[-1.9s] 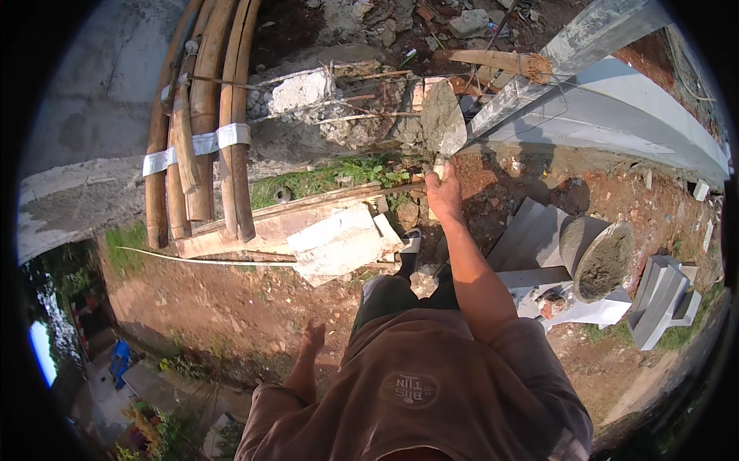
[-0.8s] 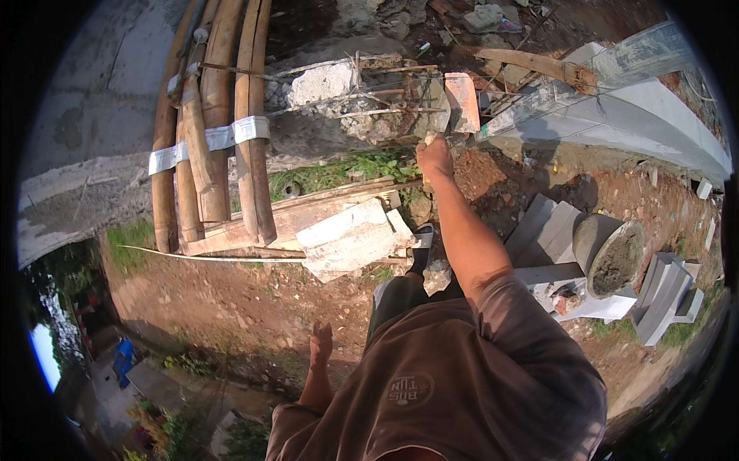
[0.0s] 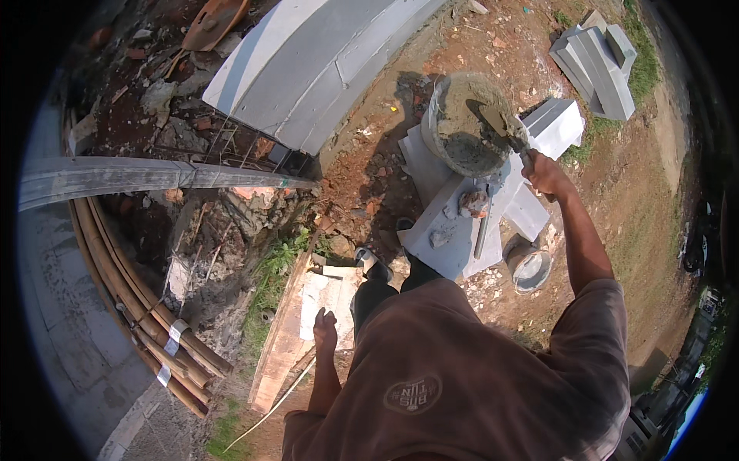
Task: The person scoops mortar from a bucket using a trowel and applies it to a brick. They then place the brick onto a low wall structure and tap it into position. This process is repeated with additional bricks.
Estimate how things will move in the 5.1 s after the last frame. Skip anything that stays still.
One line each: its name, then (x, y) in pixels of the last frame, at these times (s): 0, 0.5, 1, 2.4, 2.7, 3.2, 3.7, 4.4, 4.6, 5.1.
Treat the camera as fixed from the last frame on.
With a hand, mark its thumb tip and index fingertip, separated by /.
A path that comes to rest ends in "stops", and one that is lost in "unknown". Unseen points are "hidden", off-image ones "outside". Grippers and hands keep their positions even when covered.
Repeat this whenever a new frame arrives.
mason's trowel with wooden handle: (506, 131) (472, 123) (480, 115) (447, 181) (342, 231) (279, 205) (267, 199) (269, 205) (278, 206) (330, 220)
left hand: (329, 315)/(323, 310) (363, 270)/(357, 266) (414, 180)/(410, 176) (250, 307)/(238, 305) (219, 352)/(207, 349) (380, 398)/(379, 401) (369, 390)/(369, 391) (344, 385)/(346, 384) (340, 385)/(341, 384) (332, 370)/(335, 370)
right hand: (526, 170)/(527, 158) (496, 133)/(497, 137) (503, 133)/(501, 134) (470, 220)/(467, 211) (371, 257)/(369, 247) (301, 227)/(305, 218) (276, 225)/(281, 206) (276, 220)/(284, 204) (287, 223)/(294, 207) (355, 244)/(362, 228)

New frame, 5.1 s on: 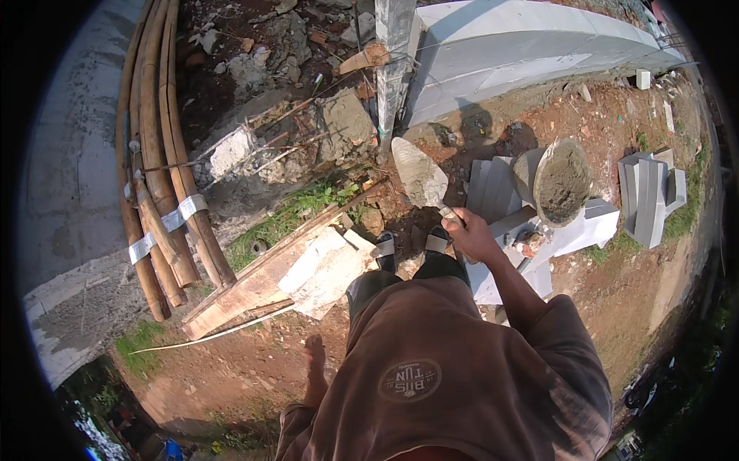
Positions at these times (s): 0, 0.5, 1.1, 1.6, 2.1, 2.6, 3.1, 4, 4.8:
mason's trowel with wooden handle: (428, 188) (570, 179) (561, 171) (543, 192) (561, 202) (511, 209) (360, 150) (369, 149) (584, 186)
left hand: (318, 336)/(318, 337) (395, 217)/(389, 214) (519, 174)/(510, 172) (520, 175)/(513, 173) (492, 209)/(478, 195) (290, 284)/(275, 279) (349, 394)/(345, 396) (346, 373)/(344, 374) (321, 340)/(316, 339)
right hand: (446, 221)/(449, 211) (571, 202)/(574, 200) (568, 192)/(566, 192) (543, 210)/(543, 213) (558, 227)/(554, 222) (525, 247)/(520, 239) (370, 185)/(378, 166) (376, 170)/(386, 163) (584, 206)/(588, 204)

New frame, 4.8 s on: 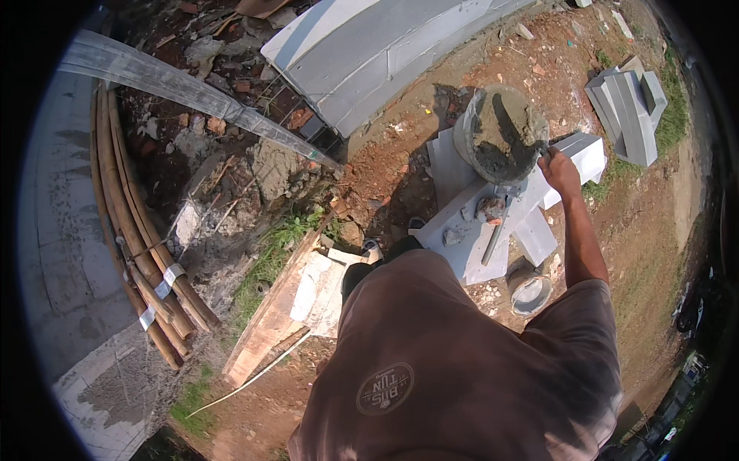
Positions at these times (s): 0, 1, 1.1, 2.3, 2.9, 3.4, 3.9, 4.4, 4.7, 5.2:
mason's trowel with wooden handle: (532, 136) (484, 159) (485, 159) (423, 184) (295, 141) (306, 147) (296, 149) (472, 170) (497, 156) (484, 155)
left hand: (321, 356)/(319, 355) (306, 362)/(304, 362) (306, 362)/(304, 361) (333, 349)/(334, 349) (356, 386)/(359, 384) (342, 383)/(347, 381) (329, 376)/(334, 376) (291, 332)/(293, 332) (259, 299)/(260, 300) (316, 247)/(310, 243)
right hand: (538, 158)/(545, 154) (499, 171)/(502, 176) (498, 170)/(502, 175) (442, 208)/(440, 206) (292, 175)/(296, 158) (297, 171)/(312, 161) (284, 172)/(299, 164) (457, 205)/(458, 203) (486, 158)/(485, 160) (482, 336)/(480, 335)

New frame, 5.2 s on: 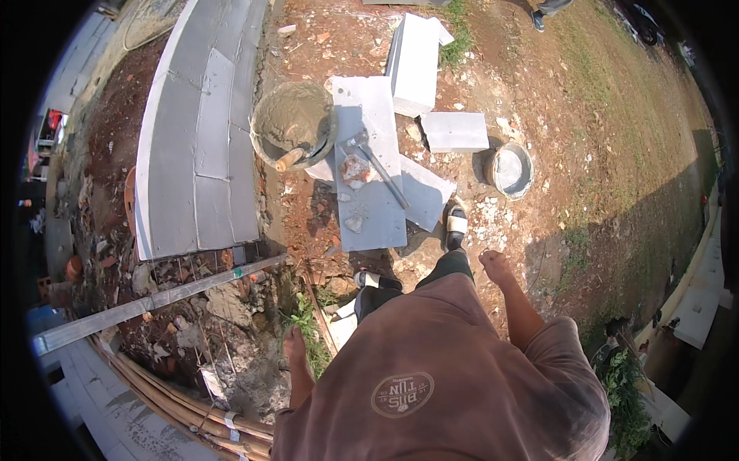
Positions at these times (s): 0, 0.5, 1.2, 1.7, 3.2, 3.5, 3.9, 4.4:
brick chunk with yellow-green painted edge: hidden (338, 86) (338, 86) (338, 86) (371, 51) (375, 126) (354, 261) (366, 290)
left hand: (296, 327)/(296, 328) (369, 295)/(359, 297) (362, 187)/(351, 183) (365, 109)/(349, 113) (394, 111)/(380, 110) (417, 172)/(367, 174) (390, 293)/(373, 289) (360, 343)/(356, 318)
right hand: (481, 254)/(483, 254) (505, 199)/(507, 201) (432, 143)/(428, 144) (345, 68)/(350, 61) (379, 35)/(364, 49) (389, 123)/(373, 131) (383, 248)/(366, 232) (352, 266)/(340, 255)

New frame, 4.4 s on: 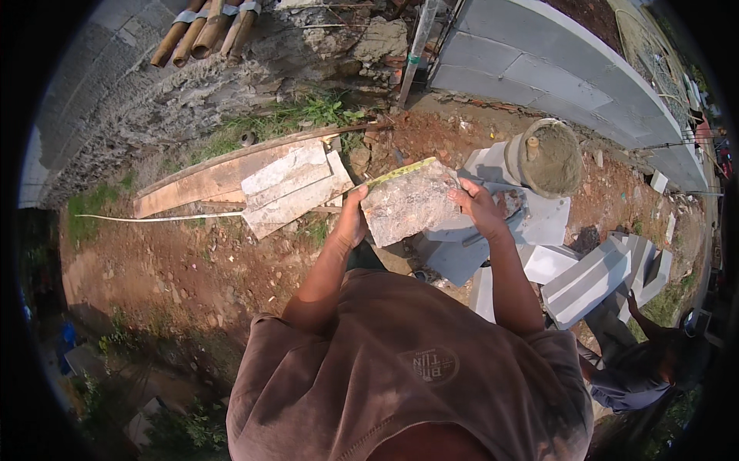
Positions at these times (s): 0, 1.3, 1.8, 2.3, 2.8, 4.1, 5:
brick chunk with yellow-green painted edge: (410, 202) (351, 124) (370, 144) (414, 140) (405, 79) (398, 52) (398, 54)
left hand: (364, 188)/(383, 186) (320, 103)/(321, 111) (354, 125)/(348, 118) (430, 97)/(425, 111) (394, 70)/(397, 80) (392, 43)/(385, 46) (392, 49)/(382, 59)
right hand: (451, 195)/(453, 182) (388, 110)/(397, 127) (413, 152)/(409, 158) (431, 165)/(447, 144) (416, 77)/(418, 87) (398, 55)/(408, 75) (395, 61)/(406, 75)

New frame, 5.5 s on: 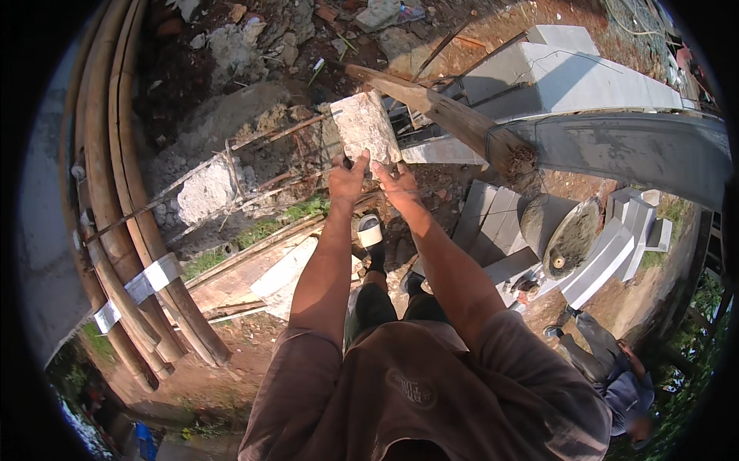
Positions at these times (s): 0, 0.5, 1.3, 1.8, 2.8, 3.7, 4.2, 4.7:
brick chunk with yellow-green painted edge: (366, 131) (362, 127) (357, 128) (361, 128) (359, 129) (446, 272) (459, 299) (477, 268)
dark metal bar: (515, 316) (515, 316) (515, 316) (515, 316) (515, 316) (515, 316) (506, 301) (551, 334)
left hand: (367, 153)/(352, 157) (391, 146)/(335, 137) (380, 147)/(329, 131) (390, 147)/(334, 133) (382, 137)/(335, 128) (449, 297)/(413, 272) (444, 309)/(463, 278) (470, 273)/(473, 247)
right hand: (375, 166)/(394, 166) (448, 275)/(451, 260) (506, 306)/(505, 303) (508, 302)/(509, 302) (498, 315)/(502, 309) (516, 285)/(519, 276) (499, 299)/(504, 299) (540, 345)/(533, 349)

